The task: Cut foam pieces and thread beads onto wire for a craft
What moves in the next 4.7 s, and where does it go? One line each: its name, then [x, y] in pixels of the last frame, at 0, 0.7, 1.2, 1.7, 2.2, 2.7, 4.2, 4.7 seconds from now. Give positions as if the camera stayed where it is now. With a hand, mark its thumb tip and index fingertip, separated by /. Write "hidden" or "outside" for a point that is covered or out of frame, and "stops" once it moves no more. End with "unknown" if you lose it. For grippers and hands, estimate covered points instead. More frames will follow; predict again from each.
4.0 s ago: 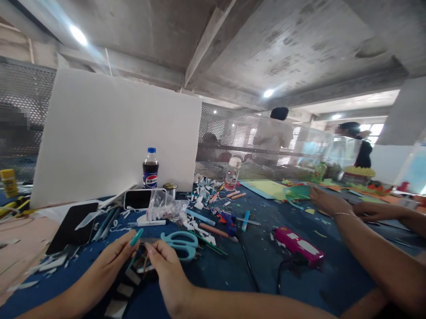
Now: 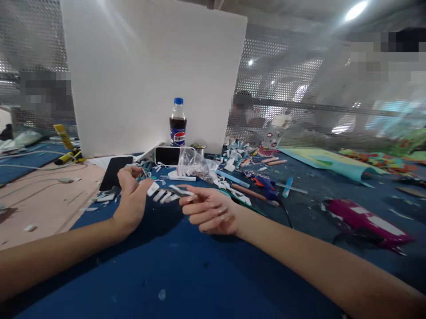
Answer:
white foam fishbone chain: [166, 194] [166, 211] [170, 213] [174, 204] [179, 195] [169, 198] [164, 207] [160, 205]
light blue scissors: [216, 193] [216, 193] [216, 193] [216, 193] [216, 193] [202, 197] [208, 196] [206, 198]
left hand: [148, 178]/[140, 173] [159, 189]/[162, 180] [162, 191]/[166, 186] [173, 198]/[170, 199] [173, 191]/[167, 206] [166, 179]/[170, 189] [160, 170]/[165, 173] [156, 167]/[159, 170]
right hand: [185, 188]/[199, 199] [178, 228]/[184, 207] [177, 217]/[177, 215] [187, 194]/[190, 206] [183, 196]/[190, 208] [214, 206]/[218, 196] [206, 205]/[216, 203] [203, 206]/[218, 209]

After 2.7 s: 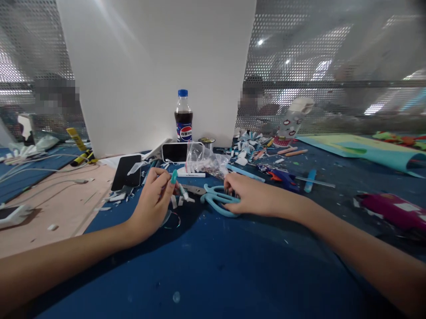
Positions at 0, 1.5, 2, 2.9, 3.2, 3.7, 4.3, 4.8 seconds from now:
white foam fishbone chain: [178, 198] [173, 208] [170, 206] [171, 208] stops
left hand: [174, 179]/[179, 189] [167, 170]/[173, 172] [163, 167]/[167, 170] [168, 169]/[172, 171] [166, 168]/[170, 172] [168, 170]/[168, 177] [170, 173]/[172, 176] [170, 174]/[170, 175]
right hand: [226, 206]/[231, 195] [218, 205]/[228, 203] [214, 207]/[231, 209] [221, 203]/[231, 204] [222, 206]/[227, 202] [218, 209]/[224, 206] stops

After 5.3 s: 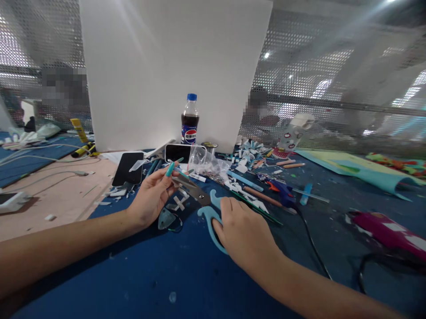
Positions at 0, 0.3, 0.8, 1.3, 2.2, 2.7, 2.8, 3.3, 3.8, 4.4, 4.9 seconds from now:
white foam fishbone chain: [174, 209] [175, 209] [178, 210] [190, 216] [190, 216] [194, 213] [196, 212] [203, 200] [210, 192] [220, 187] [223, 181]
light blue scissors: [210, 206] [210, 206] [211, 203] [218, 196] [229, 206] stops
right hand: [220, 214]/[222, 213] [219, 214]/[224, 215] [224, 213]/[225, 216] [225, 204]/[231, 206] [197, 239]/[194, 200] [208, 219]/[204, 199] [210, 215]/[207, 198] [217, 207]/[216, 194] [222, 196]/[224, 188] [226, 185]/[231, 183] [229, 182]/[233, 176]

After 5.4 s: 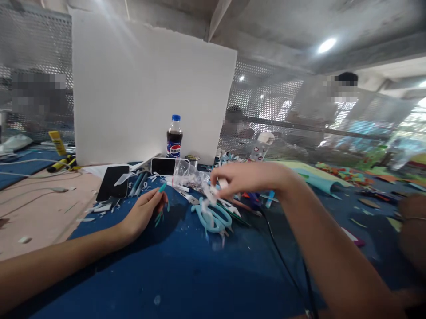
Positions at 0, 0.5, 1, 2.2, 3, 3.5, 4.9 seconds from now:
spool of silver wire: [192, 161] [192, 161] [192, 161] [192, 161] [194, 157] [203, 155] [187, 188]
left hand: [166, 189]/[166, 202] [168, 190]/[166, 204] [177, 228]/[180, 231] [177, 228]/[180, 230] [175, 228]/[179, 228] [178, 211]/[177, 220] [174, 256]/[179, 260]
right hand: [214, 194]/[216, 187] [222, 170]/[222, 165] [203, 177]/[206, 175] [205, 165]/[203, 160] [192, 162]/[191, 155] [205, 148]/[206, 147] [194, 177]/[189, 174]

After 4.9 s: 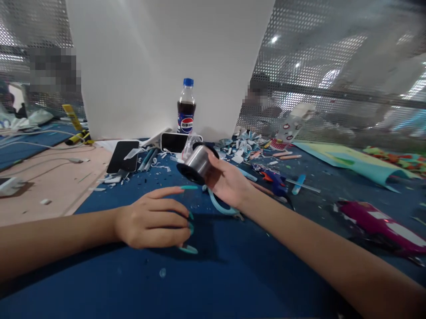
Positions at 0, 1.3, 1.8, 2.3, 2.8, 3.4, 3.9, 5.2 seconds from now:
spool of silver wire: [198, 164] [223, 156] [225, 163] [226, 166] [229, 171] [227, 156] [234, 170] [206, 170]
left hand: [181, 237]/[186, 241] [177, 217]/[186, 221] [182, 213]/[188, 219] [181, 209]/[186, 216] [173, 173]/[178, 182] [161, 157]/[165, 163] [169, 162]/[173, 169] [144, 119]/[149, 131]
right hand: [207, 152]/[202, 150] [214, 159]/[224, 145] [218, 174]/[219, 142] [238, 174]/[217, 153] [239, 183]/[216, 155] [231, 163]/[216, 143] [239, 179]/[217, 158] [203, 187]/[196, 156]

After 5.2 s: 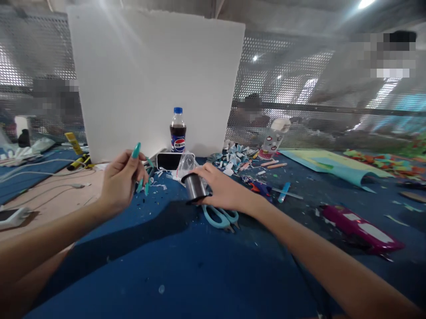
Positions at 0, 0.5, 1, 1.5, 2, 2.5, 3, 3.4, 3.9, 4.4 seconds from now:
spool of silver wire: [195, 188] [186, 191] [181, 195] [178, 192] stops
left hand: [140, 153]/[145, 161] [174, 133]/[177, 142] [168, 119]/[174, 129] [166, 116]/[172, 122] [166, 145]/[165, 151] [173, 159]/[171, 165] [177, 147]/[173, 153] [178, 160]/[178, 155] [180, 163]/[183, 161] [173, 157]/[178, 156]
right hand: [194, 204]/[187, 175] [184, 206]/[183, 174] [182, 215]/[180, 182] [156, 180]/[157, 166] [188, 148]/[184, 157] [184, 158]/[177, 151] [173, 163]/[170, 169] [179, 157]/[179, 165] [183, 153]/[184, 160] [199, 145]/[197, 148]

